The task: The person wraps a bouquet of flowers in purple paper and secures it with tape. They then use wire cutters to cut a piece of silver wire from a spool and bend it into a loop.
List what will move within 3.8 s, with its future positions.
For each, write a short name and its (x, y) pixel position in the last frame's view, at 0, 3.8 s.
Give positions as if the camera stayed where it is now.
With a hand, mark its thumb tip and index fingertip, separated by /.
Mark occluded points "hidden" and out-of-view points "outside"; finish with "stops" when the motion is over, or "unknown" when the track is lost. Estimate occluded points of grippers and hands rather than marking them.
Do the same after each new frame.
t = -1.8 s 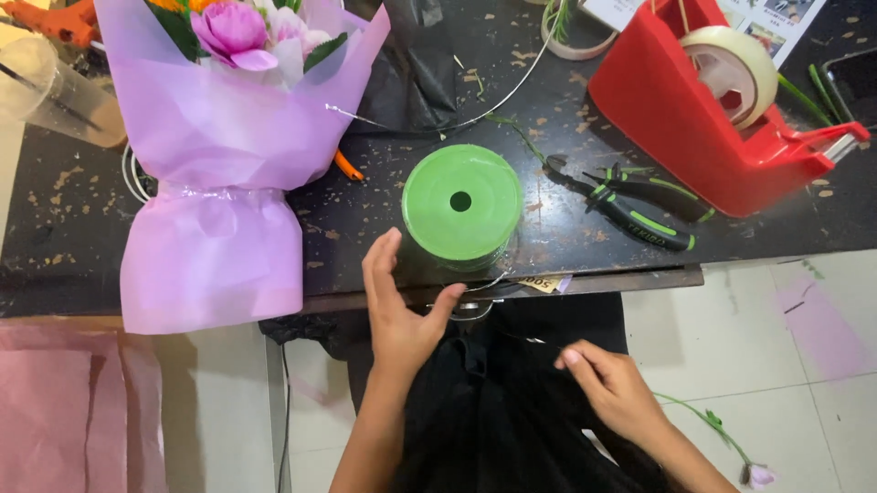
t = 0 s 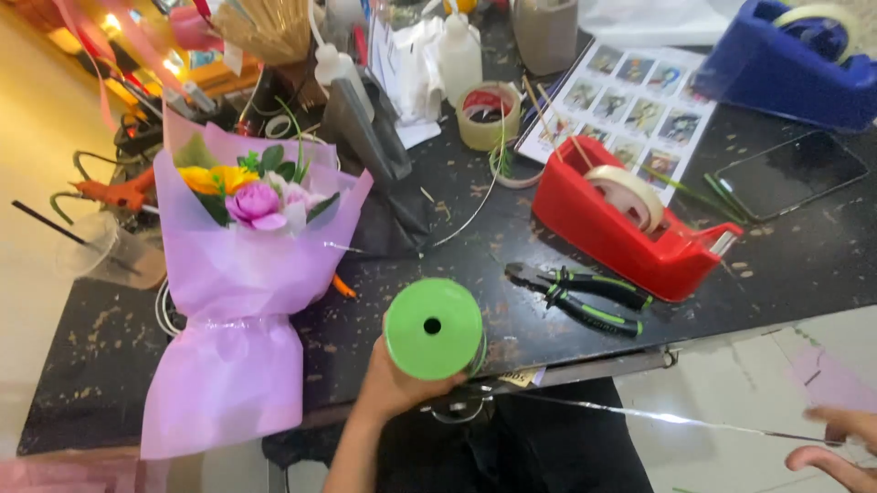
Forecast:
green spool of silver wire: (434, 333) (440, 353)
left hand: (457, 379)/(417, 307) (454, 378)/(449, 363)
right hand: (792, 457)/(815, 410) (529, 397)/(516, 406)

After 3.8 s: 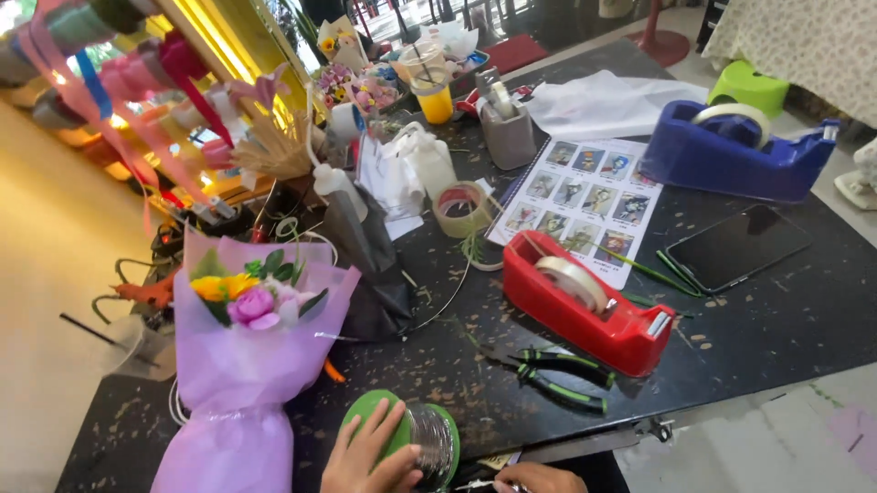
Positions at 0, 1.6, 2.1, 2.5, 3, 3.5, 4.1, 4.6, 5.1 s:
green spool of silver wire: (404, 441) (377, 465) (360, 454) (345, 444) (325, 431) (373, 397) (401, 412) (384, 416) (403, 430)
short piece of silver wire: hidden hidden hidden hidden (475, 360) (467, 377) stops
left hand: (419, 465)/(412, 450) outside/(373, 437) unknown
right hand: (503, 479)/(492, 489) (422, 471)/(419, 471) outside/(493, 490) (478, 401)/(475, 410) (480, 374)/(476, 372) (419, 433)/(421, 391) (446, 405)/(451, 406) (480, 448)/(481, 445) (497, 423)/(491, 416)

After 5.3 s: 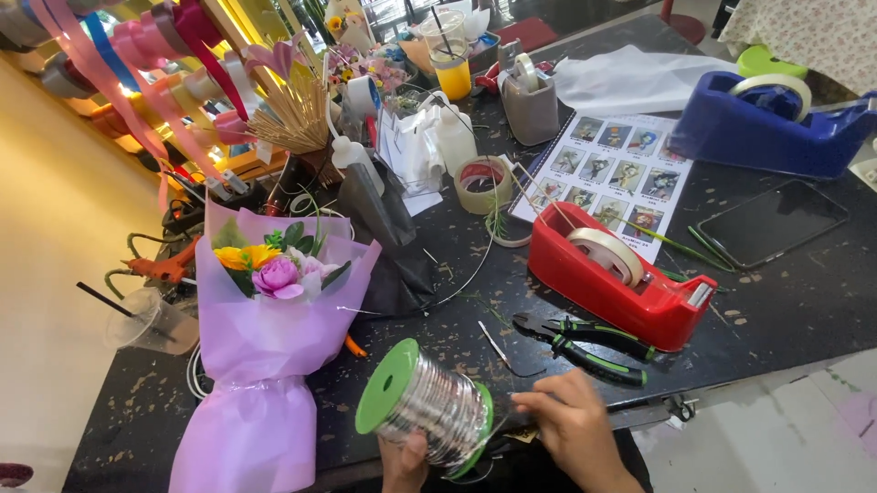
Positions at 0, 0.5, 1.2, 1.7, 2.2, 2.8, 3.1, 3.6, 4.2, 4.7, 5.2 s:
green spool of silver wire: (425, 408) (409, 401) (422, 400) (424, 399) (427, 399) (426, 400) (427, 399) (428, 400) (435, 402) (435, 402) (430, 413)
left hand: (424, 434)/(414, 377) (388, 420)/(404, 384) (397, 409)/(416, 376) (402, 413)/(415, 377) (406, 412)/(416, 378) (402, 414)/(422, 378) (401, 412)/(419, 378) (406, 413)/(425, 381) (414, 413)/(428, 383) (413, 413)/(455, 388) (424, 429)/(417, 395)
right hand: (526, 406)/(515, 397) (492, 417)/(490, 413) (483, 420)/(484, 420) (485, 424)/(489, 421) (487, 424)/(493, 423) (481, 433)/(476, 418) (477, 438)/(472, 419) (485, 427)/(490, 419) (493, 417)/(497, 418) (485, 462)/(475, 421) (512, 430)/(463, 425)

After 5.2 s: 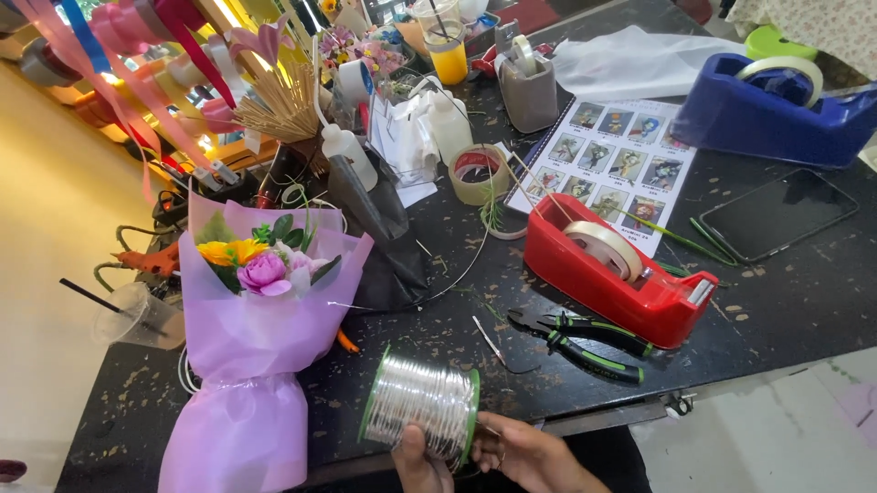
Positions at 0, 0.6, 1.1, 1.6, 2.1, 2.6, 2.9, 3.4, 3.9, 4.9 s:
green spool of silver wire: (421, 408) (431, 411) (413, 408) (432, 415) (400, 365) (413, 353) (403, 355) (407, 352) stops
right hand: (504, 427)/(455, 420) (481, 426)/(481, 420) (481, 441)/(468, 404) (481, 428)/(482, 412) (441, 420)/(448, 379) (456, 374)/(459, 356) (450, 387)/(451, 369) (436, 397)/(456, 354) (437, 399)/(454, 354) (488, 371)/(481, 349)

